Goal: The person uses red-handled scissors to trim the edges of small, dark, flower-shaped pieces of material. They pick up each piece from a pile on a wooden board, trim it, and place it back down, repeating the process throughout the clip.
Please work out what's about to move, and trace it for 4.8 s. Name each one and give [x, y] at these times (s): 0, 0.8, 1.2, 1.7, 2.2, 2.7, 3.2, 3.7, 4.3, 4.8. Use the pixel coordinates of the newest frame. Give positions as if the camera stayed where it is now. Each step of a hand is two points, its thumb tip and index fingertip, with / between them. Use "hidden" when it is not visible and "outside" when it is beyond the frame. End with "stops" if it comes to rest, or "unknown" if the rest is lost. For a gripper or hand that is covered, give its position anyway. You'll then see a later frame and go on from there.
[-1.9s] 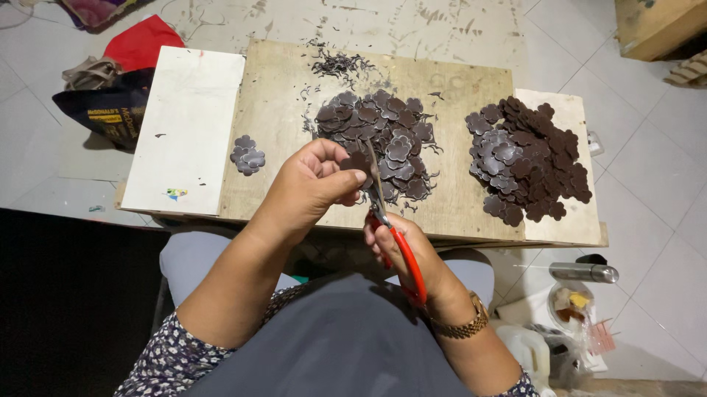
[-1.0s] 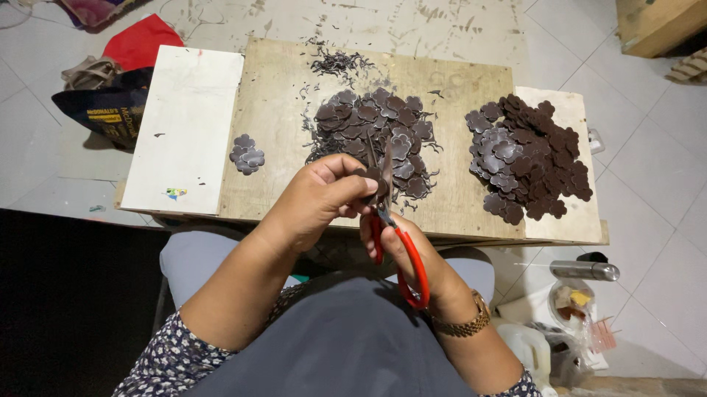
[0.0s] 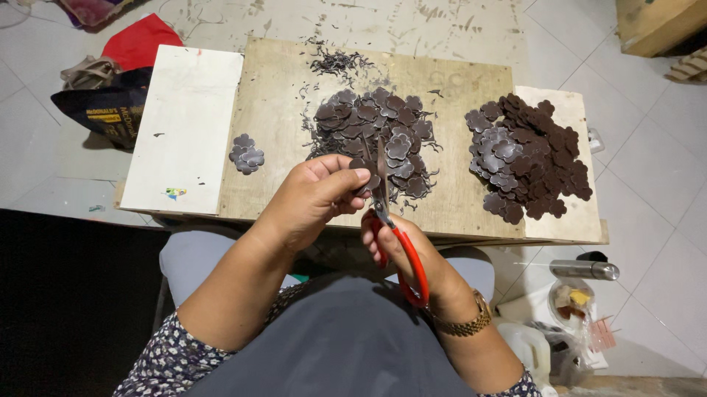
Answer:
red-handled scissors: [386, 221] [406, 202] [398, 202] [394, 205] [392, 200] [391, 199] [395, 191] [416, 193] [467, 164] [504, 136]
dark brown flower-shaped piece: [365, 176] [386, 153] [371, 153] [369, 148] [367, 145] [364, 144] [356, 137] [185, 106] [156, 108] [124, 111]
left hand: [358, 171]/[359, 177] [379, 155]/[377, 156] [366, 153]/[369, 154] [368, 147]/[370, 151] [369, 145]/[367, 150] [367, 145]/[368, 147] [353, 140]/[356, 141] [216, 109]/[196, 97] [229, 114]/[152, 63] [334, 186]/[269, 94]
right hand: [379, 231]/[364, 242] [402, 204]/[394, 226] [394, 206]/[389, 229] [385, 215]/[376, 225] [389, 209]/[379, 226] [391, 204]/[381, 228] [391, 199]/[380, 216] [385, 208]/[396, 227] [424, 186]/[437, 195] [459, 159]/[493, 144]

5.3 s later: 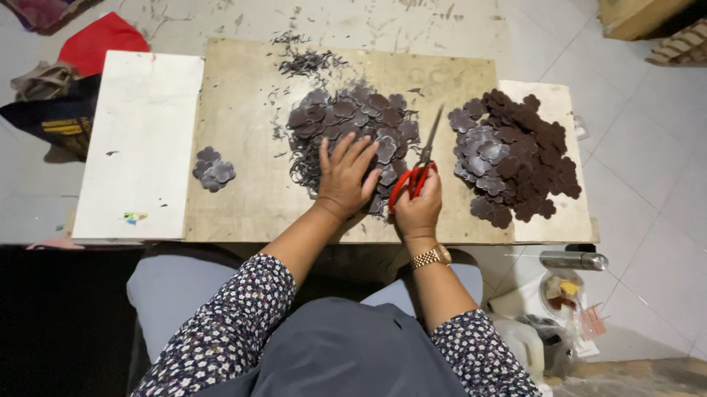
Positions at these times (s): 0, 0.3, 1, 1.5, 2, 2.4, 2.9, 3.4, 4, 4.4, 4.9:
red-handled scissors: [422, 165] [421, 162] [420, 168] [397, 187] [379, 237] [382, 237] stops
dark brown flower-shaped piece: hidden hidden [355, 141] [346, 144] [356, 160] [354, 174] [360, 180] [362, 180] [353, 181] [345, 177] [345, 174]
left hand: [383, 169]/[378, 136] [386, 156]/[387, 143] [346, 152]/[345, 138] [333, 148]/[332, 143] [348, 169]/[341, 162] [357, 178]/[347, 169] [363, 180]/[347, 182] [366, 180]/[350, 183] [355, 180]/[340, 180] [349, 178]/[336, 180] [348, 173]/[341, 169]
right hand: [405, 178]/[425, 160] [408, 181]/[427, 161] [406, 181]/[427, 162] [378, 198]/[384, 183] [384, 260]/[348, 227] [376, 255]/[348, 231] [389, 260]/[350, 237] [396, 257]/[358, 256] [394, 253]/[366, 262] [389, 259]/[371, 270] [387, 252]/[374, 270]

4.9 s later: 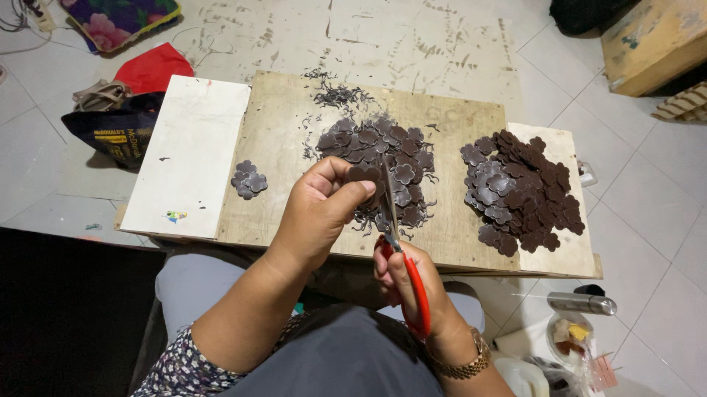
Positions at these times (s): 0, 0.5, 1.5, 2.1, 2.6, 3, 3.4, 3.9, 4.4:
left hand: [367, 184]/[361, 180] [371, 194]/[365, 181] [371, 191]/[368, 179] [376, 194]/[373, 179] [375, 192]/[370, 175] [369, 193]/[361, 168] [367, 191]/[353, 162] [364, 196]/[349, 171] [362, 196]/[348, 173]
right hand: [396, 254]/[382, 274] [399, 261]/[371, 271] [401, 259]/[377, 272] [402, 262]/[368, 265] [403, 256]/[381, 267] [401, 258]/[382, 268] [396, 256]/[383, 269] [392, 264]/[375, 270] [388, 259]/[376, 272]

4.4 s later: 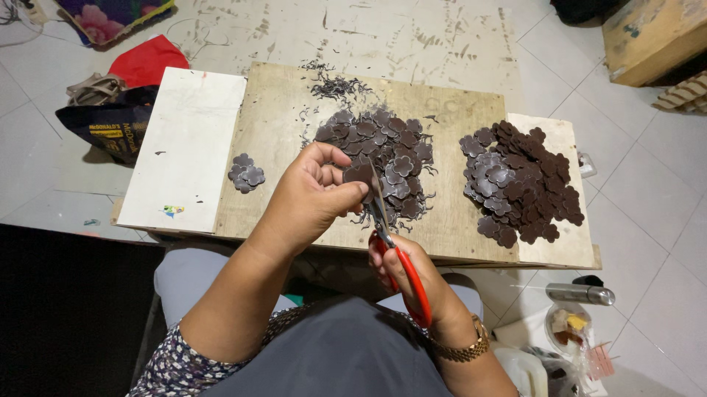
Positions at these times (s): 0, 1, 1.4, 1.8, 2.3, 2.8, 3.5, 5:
dark brown flower-shaped piece: [358, 178] [371, 192] [371, 191] [374, 199] [381, 198] [373, 195] [362, 190] [368, 186]
left hand: [362, 186]/[348, 163] [373, 195]/[366, 188] [373, 195]/[363, 190] [377, 201]/[371, 199] [383, 197]/[375, 202] [373, 193]/[366, 194] [364, 185]/[360, 187] [368, 188]/[369, 193]
right hand: [387, 250]/[375, 264] [395, 267]/[365, 256] [396, 267]/[365, 254] [400, 259]/[366, 252] [397, 247]/[375, 256] [398, 249]/[382, 265] [390, 247]/[383, 266] [392, 249]/[367, 254]

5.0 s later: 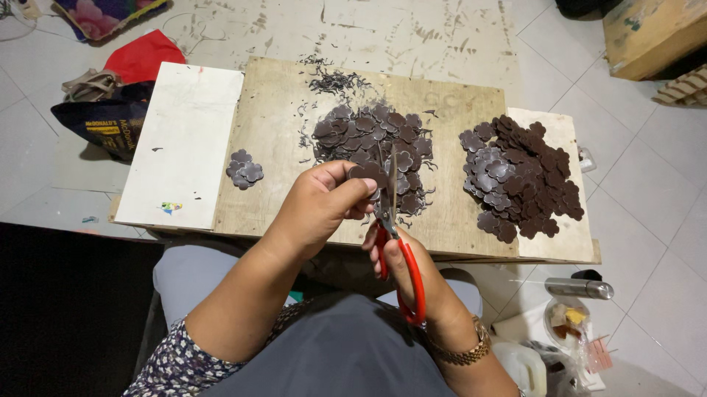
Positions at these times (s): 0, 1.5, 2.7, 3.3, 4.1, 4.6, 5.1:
dark brown flower-shaped piece: [368, 180] [362, 180] [365, 182] [357, 184] stops
left hand: [368, 182]/[369, 187] [364, 183]/[363, 188] [369, 188]/[368, 187] [365, 191]/[355, 166] [363, 195]/[344, 171] [362, 191]/[347, 171] [364, 193]/[351, 174]
right hand: [393, 244]/[367, 249] [388, 249]/[366, 256] [390, 250]/[374, 260] [389, 257]/[370, 260] stops

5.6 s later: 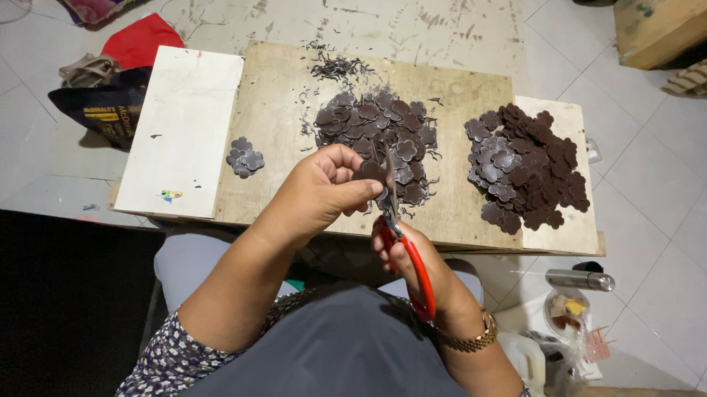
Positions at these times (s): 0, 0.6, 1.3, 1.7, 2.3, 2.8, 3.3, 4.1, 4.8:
dark brown flower-shaped piece: [370, 178] [377, 179] [382, 188] [379, 183] [376, 178] [366, 175] [357, 175] stops
left hand: [374, 185]/[364, 174] [376, 179]/[369, 176] [382, 185]/[376, 187] [378, 181]/[374, 182] [377, 177]/[372, 177] [369, 171]/[369, 174] [362, 168]/[361, 174] [367, 175]/[363, 180] [362, 177]/[359, 181]
right hand: [396, 247]/[374, 246] [401, 251]/[370, 243] [405, 248]/[368, 240] [406, 237]/[379, 249] [399, 233]/[385, 251] [393, 234]/[385, 252] [391, 235]/[381, 254] [393, 238]/[376, 252] [392, 240]/[383, 258]

